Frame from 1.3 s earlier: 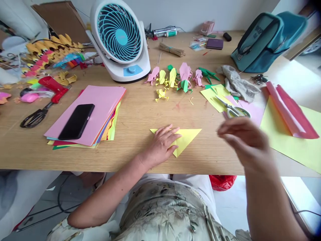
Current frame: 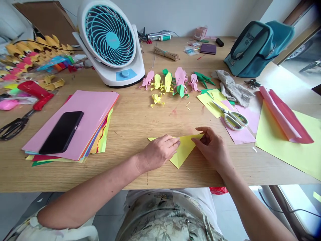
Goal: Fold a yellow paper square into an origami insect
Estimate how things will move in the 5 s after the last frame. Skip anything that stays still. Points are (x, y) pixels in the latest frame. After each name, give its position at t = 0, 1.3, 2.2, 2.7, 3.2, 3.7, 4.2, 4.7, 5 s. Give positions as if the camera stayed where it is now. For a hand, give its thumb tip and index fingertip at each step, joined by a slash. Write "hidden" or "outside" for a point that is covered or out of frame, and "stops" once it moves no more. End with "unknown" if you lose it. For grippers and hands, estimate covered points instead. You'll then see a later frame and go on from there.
left hand: (176, 149)/(182, 144) (179, 168)/(182, 142) (180, 171)/(183, 143) (179, 171)/(183, 145) (179, 171)/(184, 145) (179, 171)/(183, 143) (178, 166)/(180, 143) (175, 158)/(179, 144) (174, 156)/(178, 144)
right hand: (193, 138)/(195, 130) (187, 138)/(188, 140) (191, 134)/(192, 141) (192, 138)/(193, 137) (201, 134)/(199, 128) (202, 134)/(196, 130) (197, 139)/(196, 133) (195, 142)/(191, 139) (194, 145)/(187, 142)

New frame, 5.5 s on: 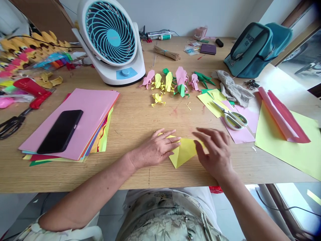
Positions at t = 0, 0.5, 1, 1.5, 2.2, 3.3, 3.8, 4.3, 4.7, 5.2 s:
yellow folded paper: (183, 151) (175, 149) (170, 147) (170, 145) (175, 151) (175, 150) (183, 140) (185, 143) (186, 138) (185, 142)
left hand: (174, 152)/(182, 146) (166, 133)/(165, 126) (166, 125)/(164, 118) (168, 131)/(171, 126) (169, 144)/(173, 146) (161, 157)/(169, 158) (162, 146)/(169, 143) (171, 132)/(173, 134) (176, 123)/(176, 128) (178, 139)/(171, 139)
right hand: (197, 141)/(193, 133) (188, 149)/(181, 148) (189, 149)/(180, 151) (188, 150)/(181, 152) (187, 151)/(178, 144) (191, 148)/(190, 147) (198, 141)/(201, 144) (200, 139)/(203, 144) (201, 134)/(200, 134) (198, 142)/(194, 141)

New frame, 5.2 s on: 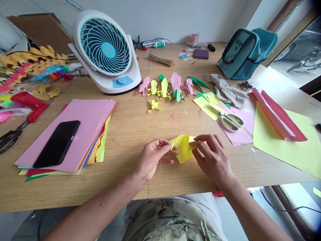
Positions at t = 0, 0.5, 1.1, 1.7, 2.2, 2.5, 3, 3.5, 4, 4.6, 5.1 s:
yellow folded paper: (183, 147) (191, 154) (195, 152) (194, 151) (191, 139) (192, 137) (190, 139) (187, 140) (182, 140) (187, 143) (187, 145)
left hand: (175, 145)/(169, 146) (182, 154)/(173, 154) (195, 159)/(183, 148) (197, 161)/(185, 148) (188, 154)/(179, 139) (188, 152)/(179, 138) (183, 152)/(180, 142) (177, 152)/(178, 144) (177, 152)/(174, 144) (182, 152)/(176, 143) (180, 158)/(180, 149)
right hand: (196, 147)/(192, 146) (200, 152)/(196, 151) (200, 159)/(194, 158) (201, 159)/(193, 160) (209, 149)/(209, 137) (207, 140)/(198, 127) (199, 132)/(188, 124) (196, 130)/(185, 127) (194, 130)/(188, 127) (195, 134)/(182, 129) (194, 134)/(183, 130)

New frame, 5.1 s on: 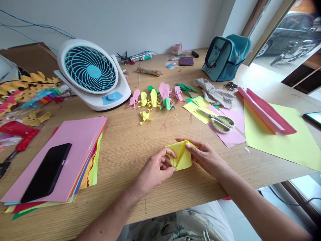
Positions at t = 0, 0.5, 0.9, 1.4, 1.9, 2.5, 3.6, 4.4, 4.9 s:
yellow folded paper: (181, 155) (181, 155) (181, 156) (181, 157) (181, 156) (181, 156) (182, 167) (177, 168) (175, 175)
left hand: (176, 169)/(175, 159) (175, 169)/(175, 159) (174, 169)/(177, 164) (173, 170)/(177, 167) (170, 167)/(175, 165) (172, 168)/(176, 165) (180, 160)/(185, 155) (176, 156)/(178, 156) (176, 159)/(178, 159)
right hand: (185, 144)/(175, 139) (183, 143)/(174, 142) (182, 142)/(174, 145) (181, 143)/(174, 146) (187, 138)/(177, 143) (185, 141)/(186, 151) (183, 144)/(181, 144) (178, 160)/(179, 155) (177, 161)/(179, 159)

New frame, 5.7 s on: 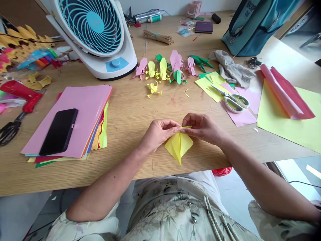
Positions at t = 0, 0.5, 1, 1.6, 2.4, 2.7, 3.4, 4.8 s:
yellow folded paper: (180, 144) (179, 141) (183, 140) (183, 138) (188, 136) (190, 135) (194, 142) (182, 137)
left hand: (184, 128)/(182, 130) (184, 127)/(182, 128) (184, 129)/(183, 127) (184, 129)/(187, 126) (186, 131)/(188, 127) (187, 131)/(188, 128) (188, 129)/(188, 129) (179, 127)/(184, 125)
right hand: (181, 133)/(184, 128) (182, 133)/(183, 131) (185, 131)/(186, 129) (186, 131)/(188, 129) (189, 129)/(190, 129) (190, 125)/(190, 126) (191, 131)/(191, 128) (193, 141)/(189, 125)

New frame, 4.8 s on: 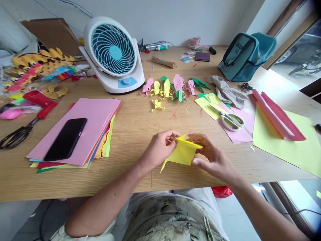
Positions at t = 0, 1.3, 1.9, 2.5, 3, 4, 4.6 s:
yellow folded paper: (182, 151) (198, 157) (197, 156) (192, 157) stops
left hand: (180, 142)/(184, 139) (187, 160)/(192, 150) (185, 149)/(190, 149) (185, 150)/(190, 148) stops
right hand: (192, 155)/(188, 140) (209, 148)/(210, 144) (210, 147)/(211, 144) (202, 168)/(195, 166) (202, 169)/(194, 167) (202, 172)/(197, 170) (203, 173)/(197, 172)

